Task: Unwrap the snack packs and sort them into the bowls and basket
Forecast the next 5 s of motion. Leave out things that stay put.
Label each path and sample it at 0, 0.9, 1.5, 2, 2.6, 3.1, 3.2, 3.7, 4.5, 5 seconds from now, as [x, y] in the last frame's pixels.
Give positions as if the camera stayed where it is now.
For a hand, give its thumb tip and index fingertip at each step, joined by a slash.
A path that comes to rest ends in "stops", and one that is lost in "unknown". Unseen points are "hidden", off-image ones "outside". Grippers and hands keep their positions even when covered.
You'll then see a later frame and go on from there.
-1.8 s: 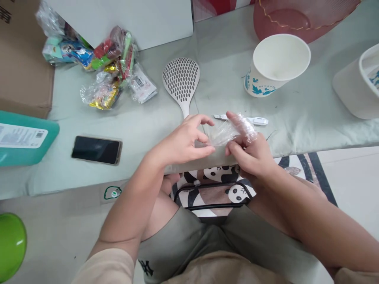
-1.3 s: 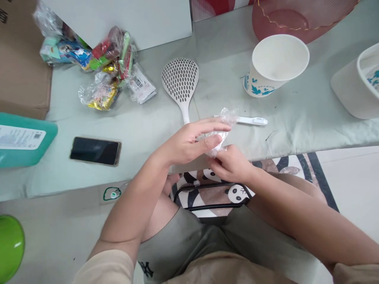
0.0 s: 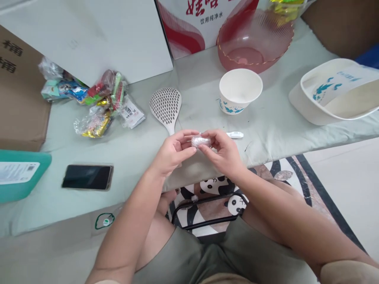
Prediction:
small clear plastic wrap: [201, 142] [235, 95] hidden hidden hidden hidden hidden hidden hidden hidden
white paper cup with blue print: [239, 91] [238, 93] [204, 68] stops
bunch of red and green snack bars: [99, 88] [99, 88] [99, 88] [99, 88] [108, 89] [149, 116] [158, 124] [167, 123] [194, 125] [159, 113]
large clear plastic wrap sheet: [101, 85] [101, 85] [101, 85] [101, 85] [109, 88] [152, 113] [161, 121] [168, 121] [196, 124] [161, 111]
white utility knife: [231, 135] [231, 135] [231, 135] [231, 135] [231, 135] [231, 135] [231, 135] [216, 136] [211, 136] [196, 152]
left hand: [203, 147]/[201, 137] [193, 123]/[193, 124] [169, 124]/[172, 125] [118, 135]/[118, 130] [106, 143]/[105, 140] [130, 136]/[140, 127] [140, 131]/[149, 124] [154, 120]/[147, 111] [192, 143]/[194, 129] [161, 120]/[148, 113]
right hand: [198, 146]/[199, 140] [254, 97]/[257, 84] [217, 100]/[214, 98] [142, 128]/[133, 117] [110, 96]/[96, 86] [157, 126]/[162, 127] [162, 142]/[167, 144] [214, 136]/[213, 131] [205, 134]/[205, 141] [193, 151]/[192, 158]

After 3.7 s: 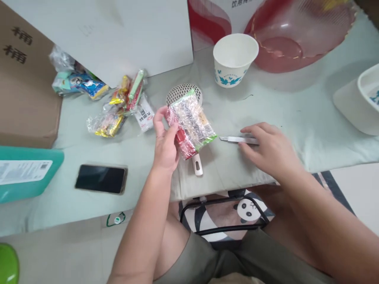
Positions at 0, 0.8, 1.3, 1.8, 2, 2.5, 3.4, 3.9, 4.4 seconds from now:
bunch of red and green snack bars: [191, 124] [222, 127] [184, 112] [210, 125] [218, 130] [211, 128] [210, 127] [206, 126] [213, 130]
large clear plastic wrap sheet: [192, 121] [224, 126] [186, 110] [212, 123] [220, 127] [213, 128] [211, 128] [207, 126] [215, 132]
white utility knife: [242, 140] [247, 143] [227, 161] [255, 131] [265, 140] stops
left hand: [180, 120]/[171, 109] [219, 149]/[223, 133] [189, 121]/[174, 112] [208, 135]/[201, 121] [220, 141]/[216, 124] [217, 136]/[209, 120] [203, 128]/[198, 116] [203, 125]/[194, 115] [203, 128]/[197, 118]
right hand: [243, 141]/[241, 135] [240, 140]/[236, 148] [223, 159]/[219, 165] [250, 136]/[246, 128] [231, 152]/[224, 144] [228, 151]/[224, 156] [232, 152]/[229, 155] [226, 160]/[232, 145] [233, 154]/[229, 158]

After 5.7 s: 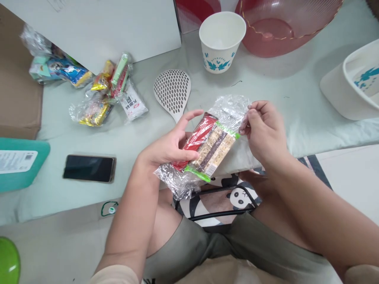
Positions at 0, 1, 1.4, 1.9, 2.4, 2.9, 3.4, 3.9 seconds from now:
bunch of red and green snack bars: [207, 147] [221, 125] [221, 120] [219, 135] [215, 132] [200, 133] [209, 124] [201, 119]
large clear plastic wrap sheet: [206, 144] [221, 119] [207, 118] [210, 134] [205, 131] [178, 125] [180, 136] [158, 148]
left hand: [203, 158]/[205, 112] [207, 142]/[202, 145] [163, 116]/[158, 121] [205, 133]/[200, 121] [176, 103]/[176, 110] [162, 96]/[160, 105] [161, 96]/[158, 103] [144, 113]/[138, 120]
right hand: [250, 106]/[248, 111] [216, 128]/[217, 124] [227, 127]/[224, 117] [225, 137]/[216, 123] [229, 126]/[213, 127] [220, 133]/[217, 121] [212, 139]/[216, 126] [195, 139]/[201, 109]

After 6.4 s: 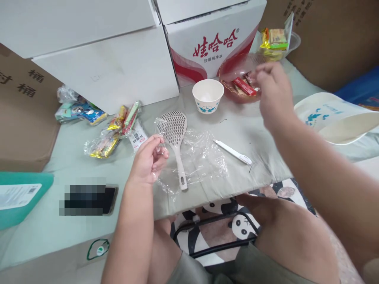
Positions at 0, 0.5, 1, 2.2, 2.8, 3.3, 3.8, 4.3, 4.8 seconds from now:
large clear plastic wrap sheet: [192, 156] [178, 166] [177, 175] [194, 195] [193, 199] [198, 191] [200, 196] [191, 157] [190, 161]
left hand: [162, 139]/[160, 142] [147, 151]/[147, 155] [131, 157]/[130, 170] [178, 171]/[171, 164] [193, 184]/[195, 169] [182, 162]/[176, 167] [193, 172]/[185, 183] [148, 135]/[150, 146] [140, 135]/[151, 145]
right hand: [236, 79]/[231, 76] [215, 165]/[213, 152] [215, 169]/[208, 170] [229, 167]/[220, 158] [205, 174]/[203, 173] [221, 155]/[223, 164] [214, 164]/[214, 169] [213, 160]/[209, 159] [231, 147]/[230, 157]

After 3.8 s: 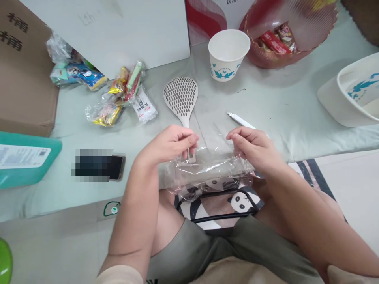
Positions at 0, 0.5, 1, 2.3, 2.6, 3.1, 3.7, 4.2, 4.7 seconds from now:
large clear plastic wrap sheet: [210, 167] [203, 125] [201, 130] [209, 129] [209, 129] [205, 124] [205, 141] [209, 123] [207, 135]
left hand: [205, 140]/[195, 152] [154, 93]/[156, 111] [145, 94]/[157, 111] [161, 108]/[163, 119] [156, 109]/[159, 119] [158, 108]/[162, 117] [162, 112]/[154, 109] [158, 111]/[152, 119] [158, 102]/[152, 110]
right hand: [228, 135]/[226, 141] [228, 129]/[222, 131] [252, 115]/[247, 128] [259, 110]/[255, 119] [258, 112]/[264, 109] [256, 118]/[256, 113] [260, 118]/[262, 111] [258, 123]/[257, 127] unknown

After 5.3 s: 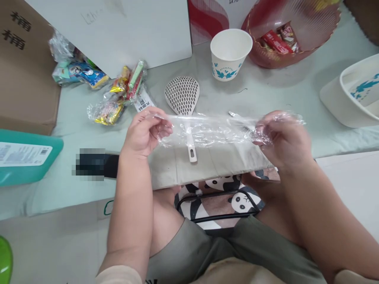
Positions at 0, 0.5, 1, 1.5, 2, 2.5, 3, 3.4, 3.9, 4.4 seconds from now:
large clear plastic wrap sheet: [213, 129] [207, 128] [207, 127] [199, 158] [199, 159] [182, 150] [237, 125] [217, 157] [210, 144] [235, 140]
left hand: [161, 112]/[162, 118] [172, 124]/[162, 110] [166, 119]/[158, 120] [184, 136]/[172, 120] [189, 118]/[174, 101] [159, 106]/[162, 106] [197, 149]/[194, 155] [207, 188]/[201, 191] [207, 139]/[216, 123] [228, 160]/[218, 165]
right hand: [267, 118]/[264, 124] [240, 136]/[243, 126] [248, 130]/[245, 132] [230, 148]/[224, 142] [203, 197]/[198, 194] [206, 201]/[204, 208] [289, 112]/[253, 95] [228, 137]/[218, 131] [218, 190]/[199, 188] [242, 155]/[221, 130]

